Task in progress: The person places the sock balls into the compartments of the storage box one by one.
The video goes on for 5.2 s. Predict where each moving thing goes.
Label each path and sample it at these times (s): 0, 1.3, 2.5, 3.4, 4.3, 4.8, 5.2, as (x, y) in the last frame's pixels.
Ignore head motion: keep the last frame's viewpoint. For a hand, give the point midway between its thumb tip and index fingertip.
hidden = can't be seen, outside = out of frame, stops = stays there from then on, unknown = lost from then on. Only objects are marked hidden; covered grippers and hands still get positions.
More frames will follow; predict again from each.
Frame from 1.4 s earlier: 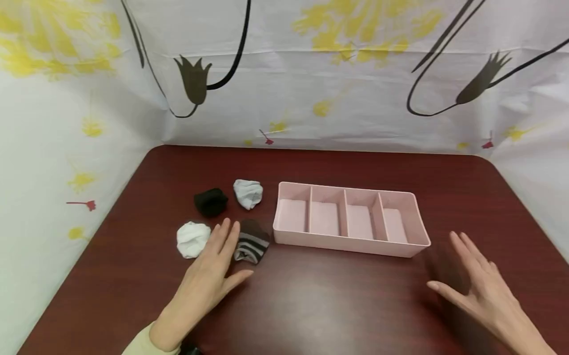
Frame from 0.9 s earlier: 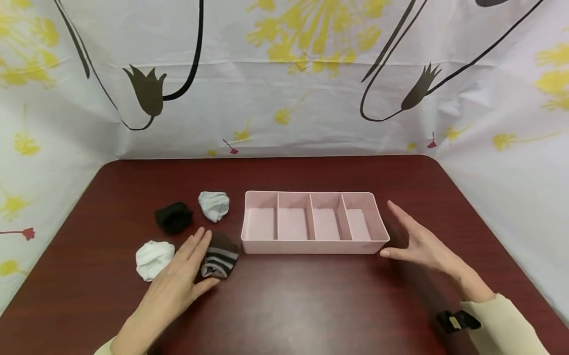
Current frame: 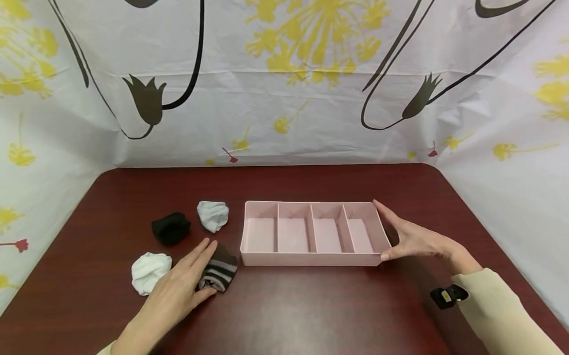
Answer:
brown striped sock ball: (219, 269) (247, 224) (265, 234) (266, 233) (262, 232) stops
left hand: (222, 266) (248, 218) (268, 227) (269, 226) (267, 224) (240, 228) (208, 235)

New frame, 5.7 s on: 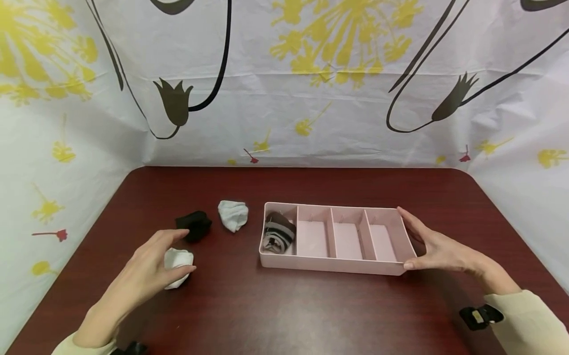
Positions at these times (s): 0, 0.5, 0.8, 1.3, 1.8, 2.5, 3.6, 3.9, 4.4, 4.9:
white sock ball: (178, 267) (174, 268) (174, 268) (175, 269) (190, 259) (244, 235) (310, 227) (315, 230) (317, 233) (319, 235)
left hand: (195, 251) (185, 262) (185, 264) (181, 264) (193, 255) (246, 230) (313, 221) (318, 224) (322, 227) (323, 228)

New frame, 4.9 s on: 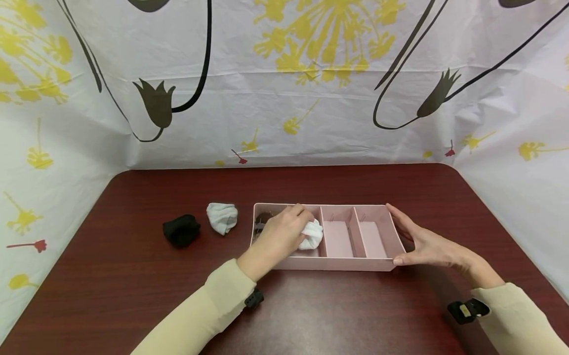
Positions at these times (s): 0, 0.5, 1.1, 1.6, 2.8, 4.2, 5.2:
left hand: (313, 227) (313, 226) (315, 231) (318, 232) (283, 214) (238, 211) (236, 213)

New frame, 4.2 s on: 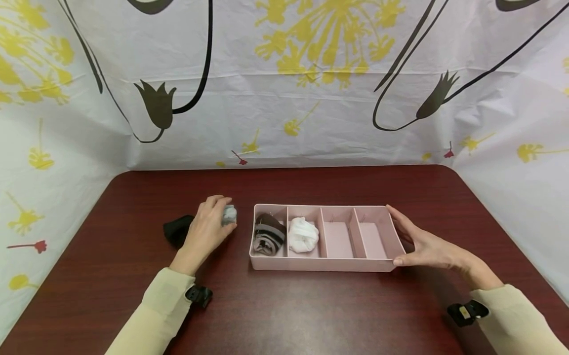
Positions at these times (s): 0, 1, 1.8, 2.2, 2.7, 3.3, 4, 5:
light gray sock ball: (227, 216) (229, 217) (231, 212) (244, 206) (291, 212) (333, 225) (346, 232) (347, 232)
left hand: (238, 212) (237, 214) (238, 207) (253, 200) (300, 207) (340, 219) (354, 227) (354, 233)

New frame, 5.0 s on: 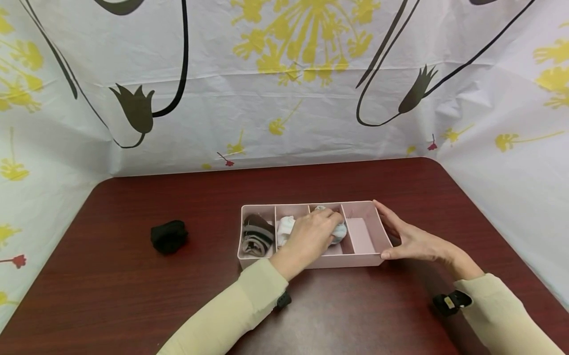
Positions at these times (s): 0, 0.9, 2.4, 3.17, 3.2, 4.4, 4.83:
light gray sock ball: (334, 229) (334, 230) (330, 232) (322, 226) stops
left hand: (342, 230) (340, 231) (344, 231) (282, 218) (278, 217) (179, 223) (178, 229)

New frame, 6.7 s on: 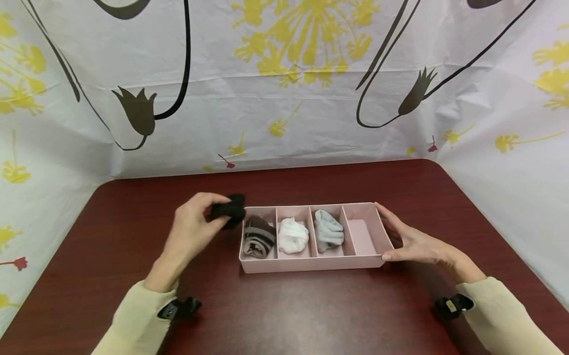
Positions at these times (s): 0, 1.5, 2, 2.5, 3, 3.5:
black sock ball: (228, 210) (370, 225) (374, 229) (374, 234) (374, 236) (373, 240)
left hand: (233, 210) (374, 222) (376, 225) stops

